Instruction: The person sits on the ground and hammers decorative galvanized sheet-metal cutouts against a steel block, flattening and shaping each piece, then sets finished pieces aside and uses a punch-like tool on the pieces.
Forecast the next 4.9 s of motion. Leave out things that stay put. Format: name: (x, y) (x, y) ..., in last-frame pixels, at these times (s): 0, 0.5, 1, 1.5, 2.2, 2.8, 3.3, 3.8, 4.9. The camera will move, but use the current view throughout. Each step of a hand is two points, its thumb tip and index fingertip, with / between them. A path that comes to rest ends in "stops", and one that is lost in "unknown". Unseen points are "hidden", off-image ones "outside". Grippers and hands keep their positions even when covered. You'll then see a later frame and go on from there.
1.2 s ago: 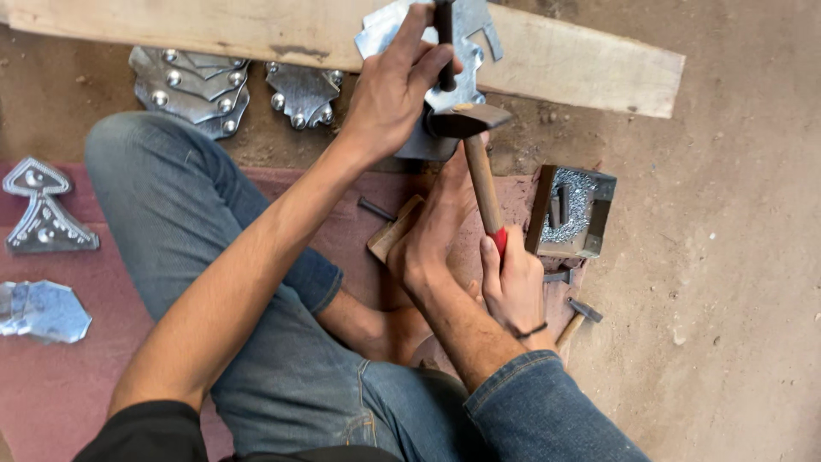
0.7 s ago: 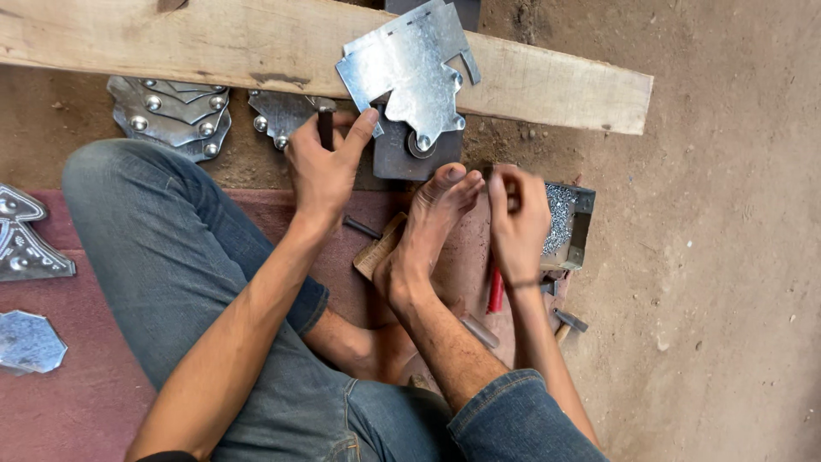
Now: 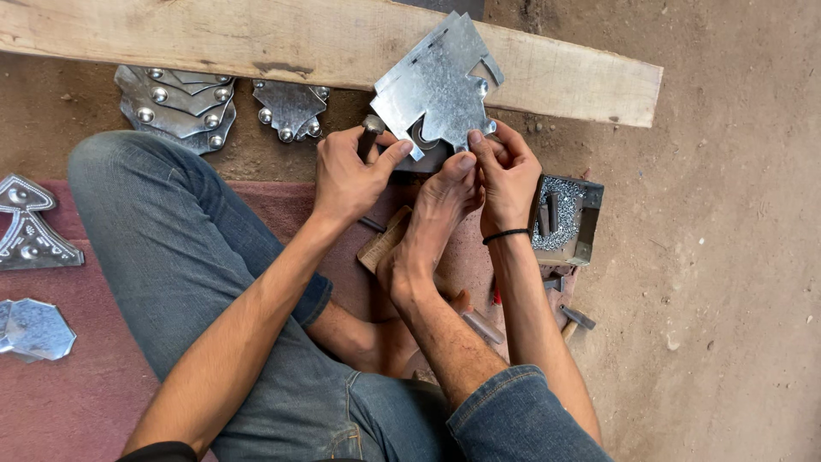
large hammer with red-ended wooden handle: (496, 293) (496, 293) (496, 293) (501, 257) (504, 235) (513, 237) (538, 265) (509, 249) (514, 210)
dark steel punch: (368, 136) (346, 128) (425, 87) (433, 94) (446, 100) (459, 116) (463, 116) (460, 123) (405, 57)
galvanized sheet-metal cutout with embossed domes: (436, 83) (436, 83) (453, 81) (456, 82) (440, 78) stops
left hand: (406, 144)/(393, 145) (393, 126)/(373, 138) (431, 102)/(440, 80) (436, 110)/(433, 83) (444, 119)/(442, 95) (443, 132)/(459, 102) (441, 133)/(459, 105) (439, 132)/(461, 103) (406, 70)/(408, 48)
right hand: (474, 138)/(484, 123) (471, 140)/(482, 125) (472, 143)/(483, 126) (470, 147)/(481, 131) (501, 243)/(505, 239) (530, 240)/(512, 230) (510, 210)/(500, 194) (509, 195)/(474, 202) (456, 171)/(470, 176)

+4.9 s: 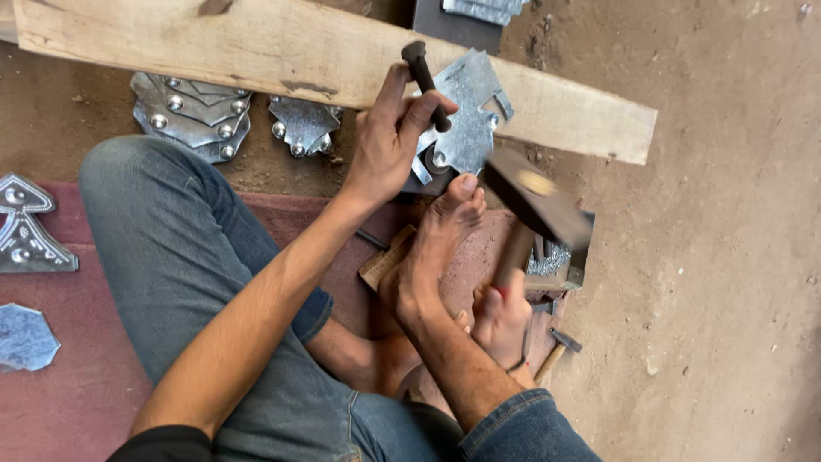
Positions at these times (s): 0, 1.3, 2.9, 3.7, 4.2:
large hammer with red-ended wooden handle: (520, 237) (511, 254) stops
dark steel punch: (427, 87) (328, 236) stops
galvanized sheet-metal cutout with embossed domes: (464, 109) (360, 164) outside stops
flat galvanized sheet-metal cutout: (490, 6) (490, 6) (490, 6) outside (466, 89)
left hand: (429, 100)/(430, 79) (292, 189)/(288, 163) unknown
right hand: (461, 195)/(472, 200) (432, 226)/(414, 215) (394, 247)/(379, 238) outside (518, 125)/(514, 113)

